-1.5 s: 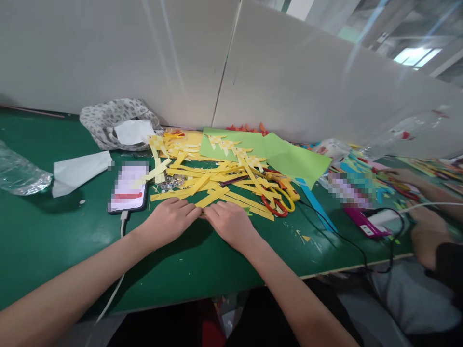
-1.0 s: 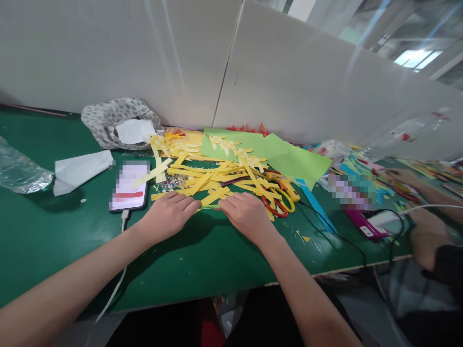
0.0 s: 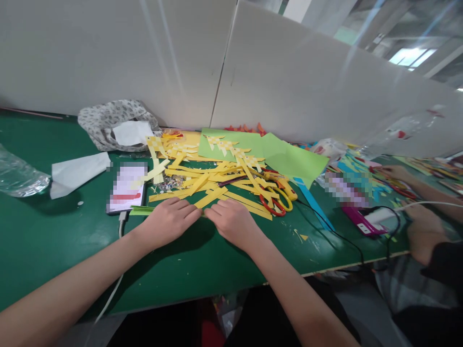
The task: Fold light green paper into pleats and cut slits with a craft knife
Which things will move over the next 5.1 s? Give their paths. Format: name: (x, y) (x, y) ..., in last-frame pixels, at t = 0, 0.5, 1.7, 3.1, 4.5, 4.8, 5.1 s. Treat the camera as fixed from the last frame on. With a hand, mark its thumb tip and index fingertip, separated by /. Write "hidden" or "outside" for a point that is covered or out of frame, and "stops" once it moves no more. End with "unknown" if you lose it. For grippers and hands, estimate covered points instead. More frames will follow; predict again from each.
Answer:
light green pleated paper sheet: (201, 213) (198, 211) (212, 196) (204, 214) (202, 216) (202, 216) (208, 205)
left hand: (194, 212)/(194, 213) (191, 211)/(193, 211) (185, 200)/(188, 201) (196, 216)/(197, 216) (192, 213)/(195, 219) (193, 211)/(194, 213) (190, 205)/(190, 206)
right hand: (212, 210)/(212, 217) (205, 212)/(207, 212) (232, 197)/(234, 198) (208, 212)/(210, 214) (200, 220)/(211, 219) (207, 213)/(214, 219) (213, 208)/(218, 203)

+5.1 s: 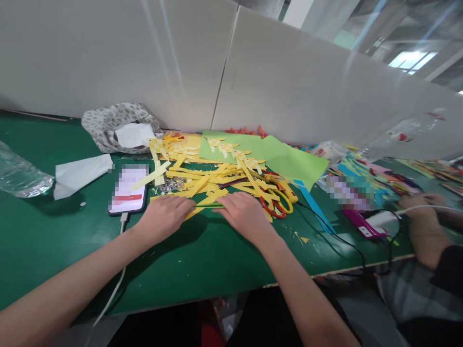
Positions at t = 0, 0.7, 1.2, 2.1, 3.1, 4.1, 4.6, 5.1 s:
light green pleated paper sheet: (208, 206) (205, 205) (203, 208) (207, 211) (206, 205) (202, 206) (198, 214) (197, 212)
left hand: (190, 207)/(190, 208) (195, 210)/(194, 206) (199, 207)/(193, 204) (199, 210)/(204, 205) (191, 203)/(197, 198) (186, 204)/(193, 198) (191, 211)/(195, 208) (195, 211)/(199, 208)
right hand: (213, 209)/(218, 205) (212, 206)/(211, 206) (211, 210)/(216, 212) (210, 207)/(210, 207) (212, 210)/(218, 210) (216, 214)/(216, 215) (203, 221)/(204, 219) (200, 216)/(201, 219)

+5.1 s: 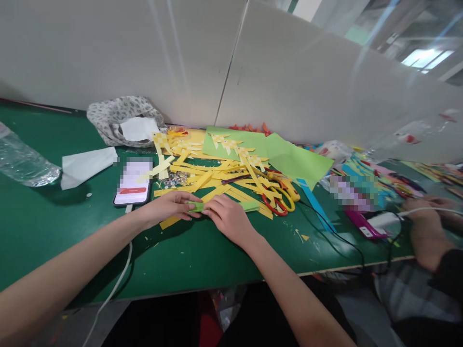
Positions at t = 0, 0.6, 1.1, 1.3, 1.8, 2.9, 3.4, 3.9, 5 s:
left hand: (199, 206)/(202, 203) (200, 206)/(205, 202) (196, 201)/(204, 200) (197, 200)/(203, 199) (201, 208)/(203, 203) (203, 203)/(194, 206) (201, 203)/(191, 208) (197, 202)/(181, 210) (191, 192)/(187, 206)
right hand: (204, 210)/(204, 213) (205, 204)/(205, 208) (205, 210)/(208, 197) (210, 208)/(210, 203) (207, 210)/(206, 213) (205, 207)/(207, 213) (207, 206)/(210, 212) (205, 211)/(208, 215) (210, 211)/(218, 207)

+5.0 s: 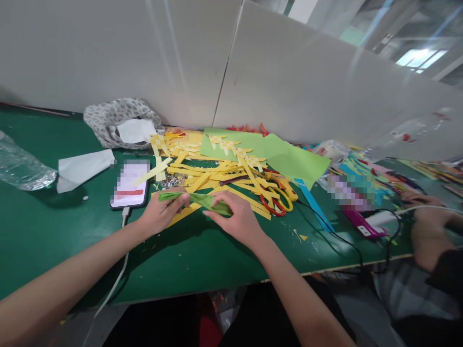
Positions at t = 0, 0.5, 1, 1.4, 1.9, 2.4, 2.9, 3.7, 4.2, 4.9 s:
light green pleated paper sheet: (198, 200) (187, 201) (186, 201) (188, 204) (191, 206) (187, 198) (186, 194) (176, 193) (176, 197) (187, 198)
left hand: (188, 193)/(184, 208) (199, 203)/(199, 199) (197, 207)/(201, 205) (200, 212)/(206, 207) (202, 217)/(205, 211) (199, 202)/(199, 198) (195, 193)/(198, 192) (201, 203)/(198, 195) (201, 202)/(201, 199) (197, 196)/(201, 193)
right hand: (207, 212)/(215, 208) (202, 212)/(205, 204) (205, 212)/(205, 209) (200, 211)/(202, 215) (199, 218)/(205, 225) (196, 221)/(199, 197) (202, 211)/(207, 208) (205, 203)/(207, 207) (207, 201)/(206, 207) (209, 204)/(211, 196)

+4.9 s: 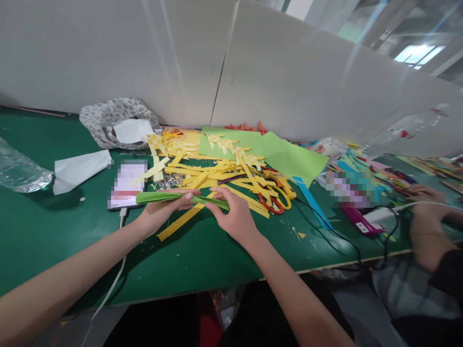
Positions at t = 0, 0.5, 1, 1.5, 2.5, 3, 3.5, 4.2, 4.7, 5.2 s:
light green pleated paper sheet: (184, 198) (181, 198) (177, 196) (172, 192) (178, 195) (190, 201) (203, 200) (205, 173) (207, 207) (203, 194)
left hand: (194, 195)/(198, 192) (197, 203)/(194, 199) (198, 204)/(195, 200) (199, 205)/(197, 200) (196, 202)/(192, 196) (198, 205)/(196, 204) (185, 186)/(193, 191) (188, 192)/(186, 186) (202, 210)/(203, 213) (191, 193)/(189, 198)
right hand: (207, 204)/(208, 195) (202, 208)/(208, 210) (197, 209)/(202, 206) (198, 208)/(204, 209) (205, 207)/(206, 211) (205, 209)/(207, 216) (217, 205)/(218, 211) (230, 181)/(235, 182) (196, 205)/(197, 193) (213, 196)/(212, 192)

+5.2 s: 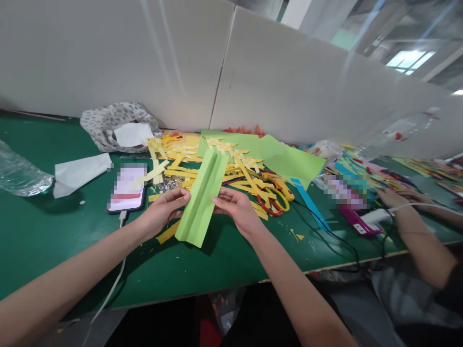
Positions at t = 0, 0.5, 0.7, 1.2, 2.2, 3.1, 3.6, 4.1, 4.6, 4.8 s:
light green pleated paper sheet: (202, 197) (201, 214) (199, 216) (194, 209) (197, 181) (172, 173) (177, 194) (199, 195) (221, 186) (221, 185)
slim dark craft knife: (231, 182) (231, 182) (231, 182) (231, 182) hidden (238, 176) (251, 185) (263, 184) (267, 178) (266, 177)
left hand: (190, 195)/(188, 200) (194, 208)/(198, 212) (201, 209)/(199, 214) (197, 209)/(197, 204) (171, 179)/(176, 175) (175, 182)/(177, 177) (190, 203)/(189, 194) (189, 203)/(193, 194) (142, 165)/(135, 163) (145, 170)/(138, 172)
right hand: (212, 199)/(211, 194) (201, 206)/(213, 209) (200, 207)/(214, 211) (186, 234)/(192, 202) (235, 182)/(237, 184) (237, 179)/(230, 177) (230, 183)/(249, 185) (242, 180)/(263, 183) (251, 178)/(267, 179) (251, 179)/(268, 179)

